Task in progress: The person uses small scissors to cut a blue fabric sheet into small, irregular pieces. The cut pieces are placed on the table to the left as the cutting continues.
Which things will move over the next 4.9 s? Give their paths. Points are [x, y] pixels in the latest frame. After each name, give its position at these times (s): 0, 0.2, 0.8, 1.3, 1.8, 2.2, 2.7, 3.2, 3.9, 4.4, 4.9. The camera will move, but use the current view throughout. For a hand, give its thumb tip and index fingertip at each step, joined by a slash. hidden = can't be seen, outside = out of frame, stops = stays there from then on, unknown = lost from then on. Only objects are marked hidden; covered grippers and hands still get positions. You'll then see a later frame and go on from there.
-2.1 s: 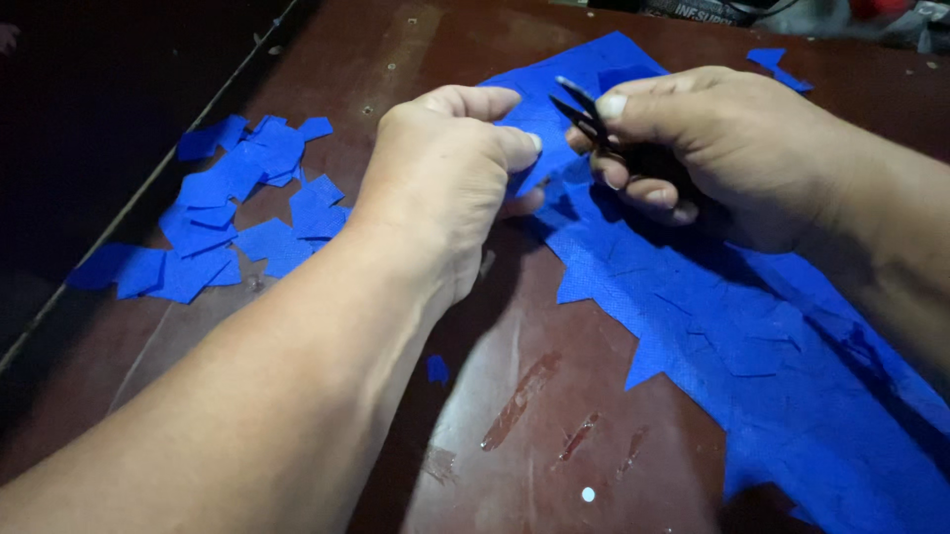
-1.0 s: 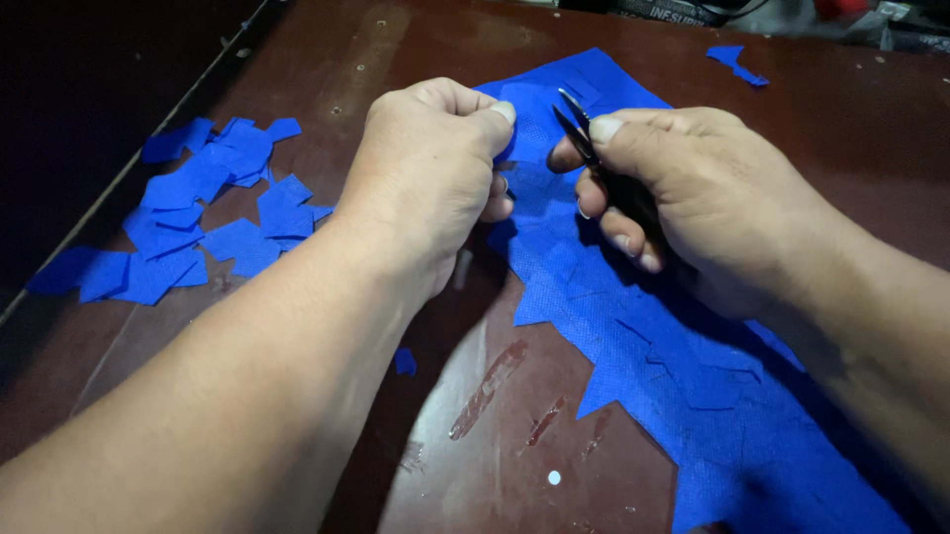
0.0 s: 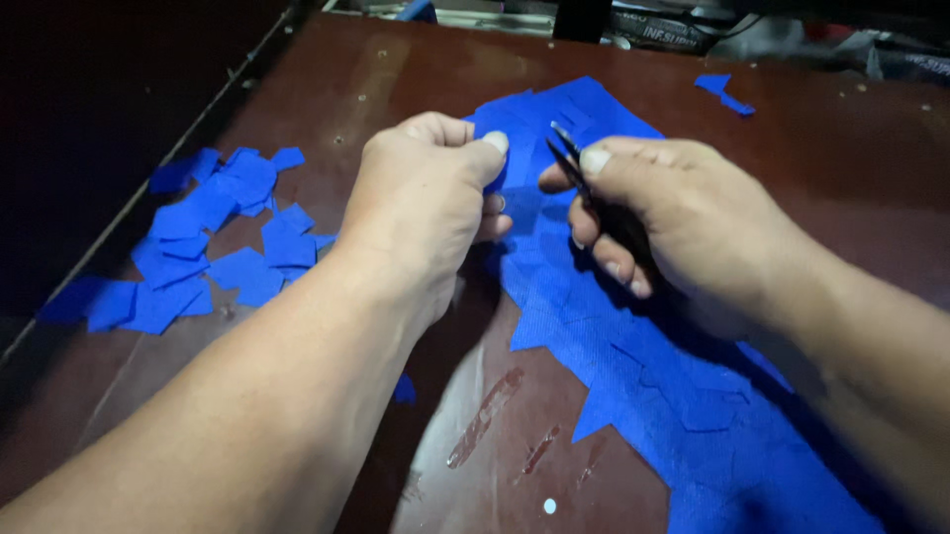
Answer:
small black scissors: [588, 193] [586, 199] [586, 198] [585, 197] [584, 193] [584, 193] [597, 183] [631, 167] [657, 181] [663, 170] [637, 193]
small blue fabric piece with a pointed tip: [514, 145] [513, 146] [527, 157] [532, 161] [538, 168] [540, 174] [540, 172] [563, 181] [567, 172] [564, 157] [526, 144]
left hand: [504, 136]/[497, 146] [498, 133]/[489, 148] [517, 147]/[499, 167] [519, 151]/[501, 171] [527, 156]/[509, 177] [536, 163]/[515, 182] [513, 191]/[527, 176] [553, 195]/[535, 158] [532, 164]/[501, 178] [563, 174]/[529, 181] [514, 154]/[490, 158]
right hand: [587, 153]/[547, 188] [574, 155]/[542, 196] [573, 161]/[549, 205] [571, 169]/[552, 204] [568, 170]/[572, 208] [567, 167]/[590, 218] [591, 146]/[576, 187] [578, 183]/[598, 155] [602, 140]/[612, 181] [595, 157]/[621, 141] [634, 116]/[580, 141]

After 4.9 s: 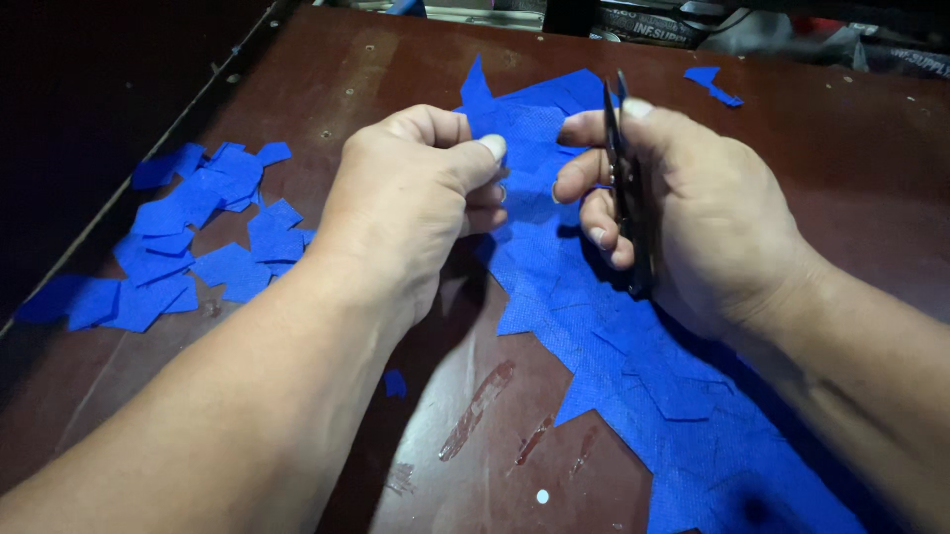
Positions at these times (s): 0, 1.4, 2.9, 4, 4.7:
small black scissors: [626, 181] [599, 188] [570, 201] [579, 192] [571, 200]
small blue fabric piece with a pointed tip: [515, 133] [497, 120] [486, 129] stops
left hand: [503, 143]/[478, 148] [474, 122]/[464, 131] [492, 130]/[473, 127] [500, 155]/[482, 121] [497, 163]/[480, 122]
right hand: [623, 102]/[569, 130] [581, 137]/[544, 147] [549, 168]/[526, 200] [570, 161]/[540, 193] [557, 165]/[533, 198]

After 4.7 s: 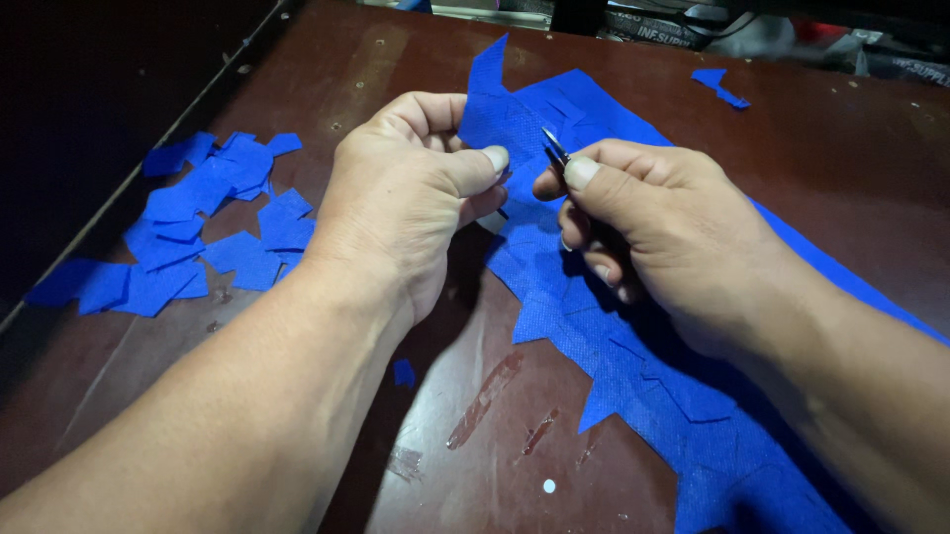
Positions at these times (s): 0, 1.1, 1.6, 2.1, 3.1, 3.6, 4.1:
small blue fabric piece with a pointed tip: [500, 125] [510, 131] [511, 134] [508, 126] [511, 124] [525, 132] [522, 133]
left hand: [507, 157]/[491, 116] [522, 171]/[511, 130] [518, 160]/[511, 128] [511, 147]/[494, 135] [503, 120]/[487, 129] [519, 137]/[496, 143] [516, 138]/[496, 144]
right hand: [567, 159]/[542, 193] [563, 169]/[544, 196] [562, 172]/[562, 202] [559, 170]/[527, 214] [557, 167]/[528, 213] [551, 178]/[536, 213] [553, 180]/[536, 211]

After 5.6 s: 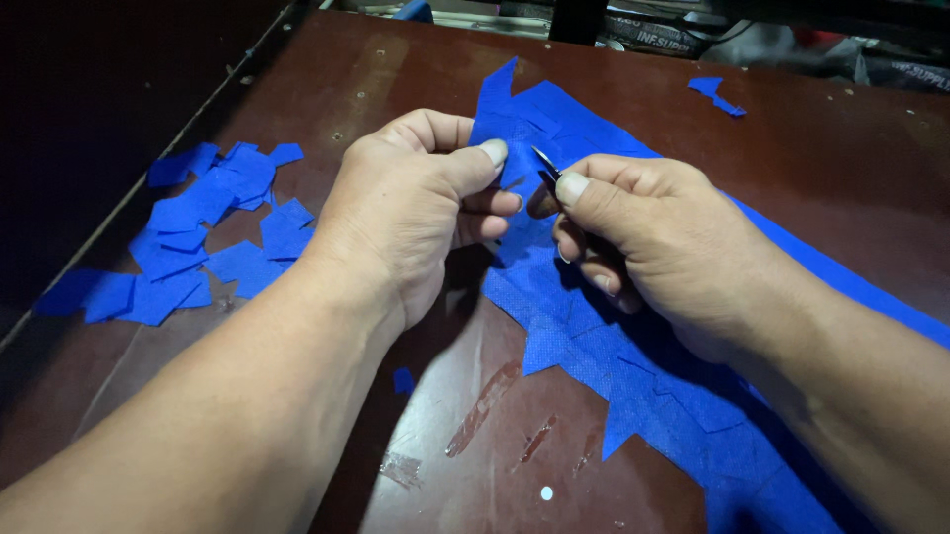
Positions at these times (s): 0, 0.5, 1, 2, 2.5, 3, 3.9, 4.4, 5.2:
small blue fabric piece with a pointed tip: [506, 133] [514, 136] [514, 138] [536, 145] [540, 148] [541, 149] [538, 144] [537, 144] [518, 146]
left hand: [505, 149]/[493, 143] [512, 152]/[495, 147] [508, 151]/[491, 143] [525, 157]/[493, 166] [527, 161]/[497, 166] [530, 160]/[496, 172] [536, 156]/[493, 166] [536, 156]/[493, 173] [521, 168]/[502, 172]
right hand: [558, 176]/[567, 228] [560, 179]/[552, 214] [570, 166]/[551, 201] [568, 170]/[578, 221] [571, 170]/[578, 220] [562, 173]/[575, 223] [561, 172]/[569, 218] [578, 159]/[581, 210] [585, 160]/[545, 202]

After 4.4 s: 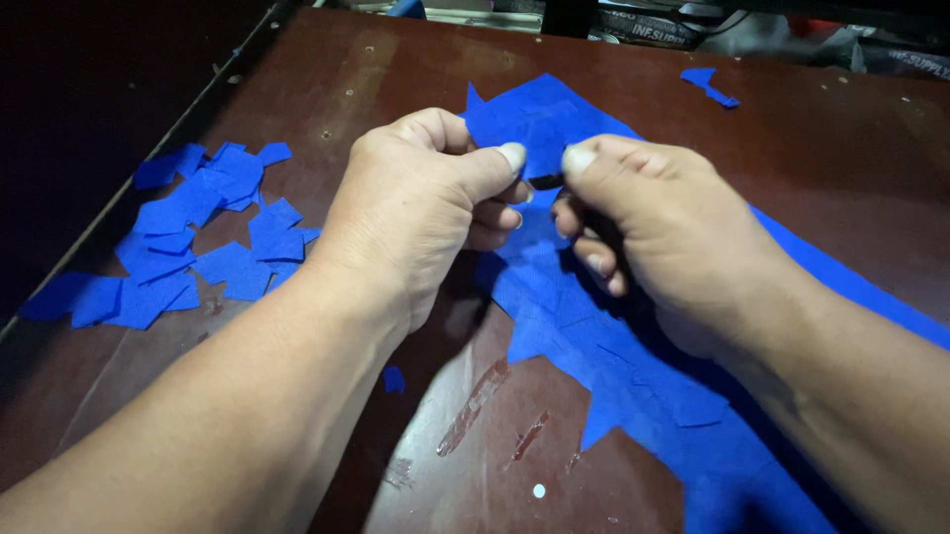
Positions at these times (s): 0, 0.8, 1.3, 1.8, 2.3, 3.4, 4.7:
small black scissors: [580, 205] [577, 201] [561, 193] [555, 195] [553, 196] [567, 200] [564, 204]
small blue fabric piece with a pointed tip: [524, 138] [506, 140] stops
left hand: [524, 150]/[480, 168] [510, 163]/[489, 167] [512, 151]/[487, 166] [517, 151]/[481, 179] [521, 154]/[481, 183] [506, 145]/[480, 157] [503, 138]/[488, 165]
right hand: [566, 152]/[570, 204] [572, 153]/[533, 197] [548, 157]/[524, 202] [543, 171]/[533, 203] [537, 170]/[547, 214] [557, 163]/[526, 195] [552, 166]/[522, 204]

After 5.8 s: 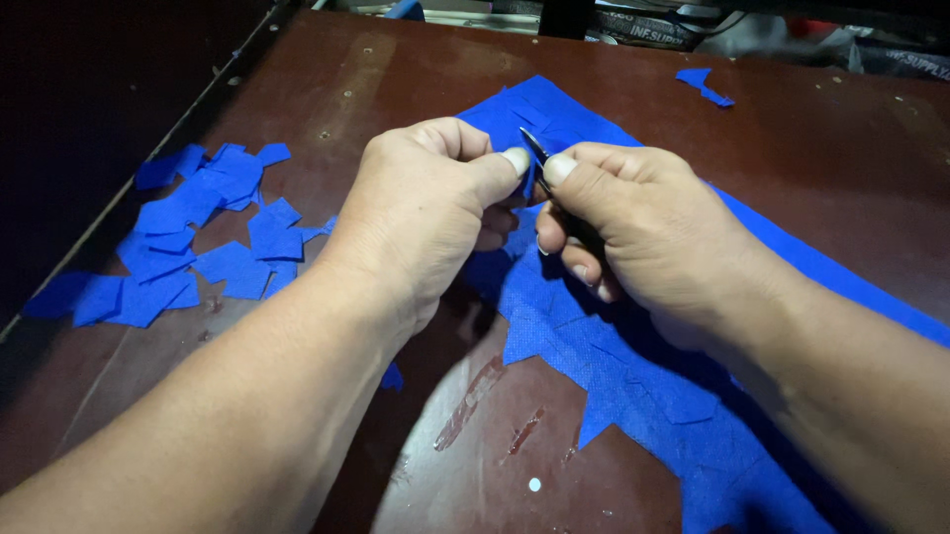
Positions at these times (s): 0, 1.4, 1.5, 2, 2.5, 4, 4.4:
left hand: [524, 158]/[491, 179] [500, 144]/[479, 148] [500, 140]/[497, 146] [484, 144]/[469, 128] [491, 141]/[476, 131] [496, 149]/[488, 134] [505, 154]/[494, 138]
right hand: [549, 158]/[551, 219] [550, 166]/[553, 226] [550, 162]/[526, 199] [545, 163]/[519, 203] [541, 167]/[522, 200] [539, 169]/[529, 201] [541, 166]/[553, 210]

